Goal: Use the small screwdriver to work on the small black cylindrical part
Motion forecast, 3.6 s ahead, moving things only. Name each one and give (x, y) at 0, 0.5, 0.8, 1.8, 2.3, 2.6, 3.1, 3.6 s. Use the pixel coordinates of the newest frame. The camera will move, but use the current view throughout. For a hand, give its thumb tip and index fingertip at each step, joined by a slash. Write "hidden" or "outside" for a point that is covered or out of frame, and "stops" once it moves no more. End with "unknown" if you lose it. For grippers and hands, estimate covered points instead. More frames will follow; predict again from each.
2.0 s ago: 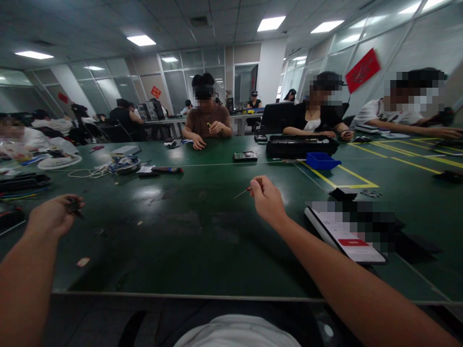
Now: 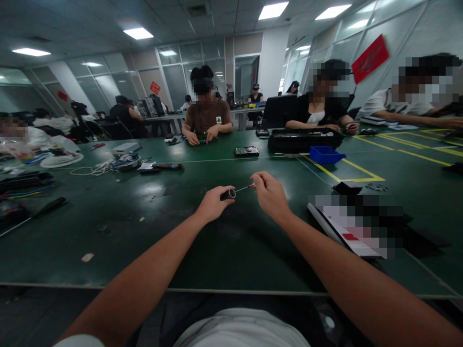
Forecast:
small black cylindrical part with silver rim: (229, 194) (228, 193) (228, 193) (230, 197) (230, 196) (220, 184) (227, 204) (217, 190)
left hand: (232, 201)/(235, 189) (232, 199)/(236, 187) (232, 199)/(236, 187) (233, 203)/(238, 192) (234, 203)/(237, 191) (227, 190)/(227, 180) (234, 209)/(233, 204) (226, 192)/(226, 190)
right hand: (254, 175)/(250, 181) (263, 171)/(259, 178) (255, 174)/(252, 181) (259, 172)/(256, 179) stops

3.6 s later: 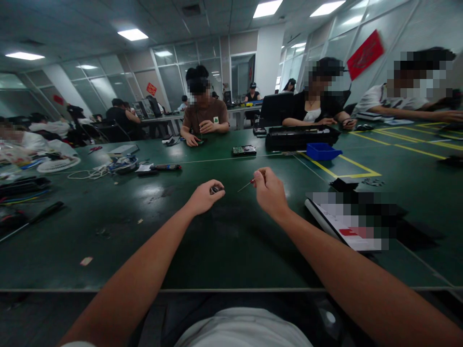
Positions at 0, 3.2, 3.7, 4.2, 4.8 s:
small black cylindrical part with silver rim: (215, 190) hidden hidden (93, 204) (215, 188)

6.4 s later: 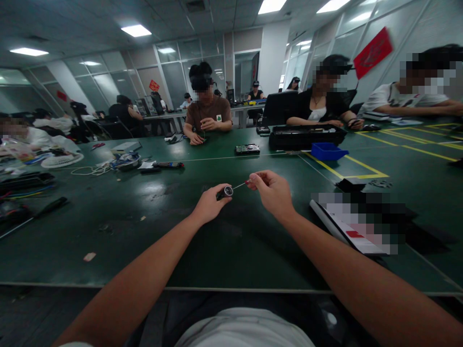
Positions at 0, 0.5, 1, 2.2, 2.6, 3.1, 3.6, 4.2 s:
small red-handled screwdriver: (246, 183) (247, 185) (247, 184) (248, 185) (252, 182) (255, 183) stops
small black cylindrical part with silver rim: (225, 193) (224, 192) (225, 192) (228, 194) (229, 195) (228, 193) (222, 189) (237, 206)
left hand: (230, 199)/(232, 186) (229, 198)/(231, 186) (230, 199)/(231, 186) (232, 200)/(235, 187) (233, 201)/(236, 189) (233, 199)/(234, 188) (231, 191)/(229, 186) (244, 211)/(242, 206)
right hand: (251, 174)/(249, 179) (252, 178)/(248, 182) (252, 176)/(249, 182) (254, 174)/(252, 180) (262, 171)/(258, 175) stops

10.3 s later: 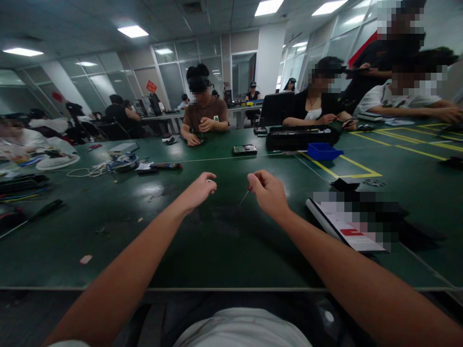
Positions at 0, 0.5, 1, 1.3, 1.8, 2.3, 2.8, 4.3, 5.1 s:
small red-handled screwdriver: (248, 192) (247, 184) (248, 183) (246, 183) (247, 184) (249, 183) (247, 183) (249, 182) (245, 185)
small black cylindrical part with silver rim: (211, 183) (229, 195) (228, 193) stops
left hand: (214, 189)/(217, 179) (233, 202)/(237, 191) (232, 200)/(235, 188) (232, 200)/(235, 188) (232, 199)/(234, 187) (232, 196)/(235, 185) (233, 198)/(235, 186) (229, 194)/(231, 182) (230, 197)/(233, 185)
right hand: (249, 174)/(250, 183) (254, 171)/(252, 177) (253, 171)/(252, 177) (249, 173)/(251, 179) (254, 173)/(251, 177) (259, 169)/(255, 176) (255, 171)/(252, 175) (260, 168)/(257, 177) (252, 173)/(249, 179)

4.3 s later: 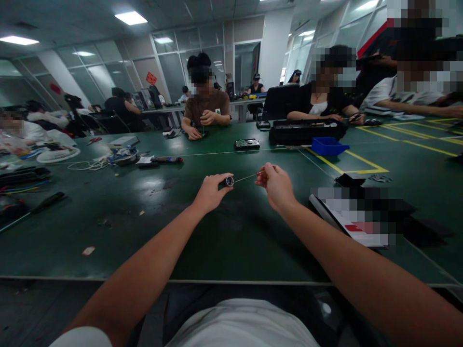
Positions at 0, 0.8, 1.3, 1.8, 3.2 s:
left hand: (232, 188)/(234, 176) (233, 191)/(236, 179) (235, 193)/(236, 180) (236, 195)/(237, 183) (249, 201)/(250, 196)
right hand: (265, 161)/(261, 170) (256, 166)/(254, 172) (258, 166)/(255, 173) (258, 166)/(256, 172) (265, 162)/(261, 168)

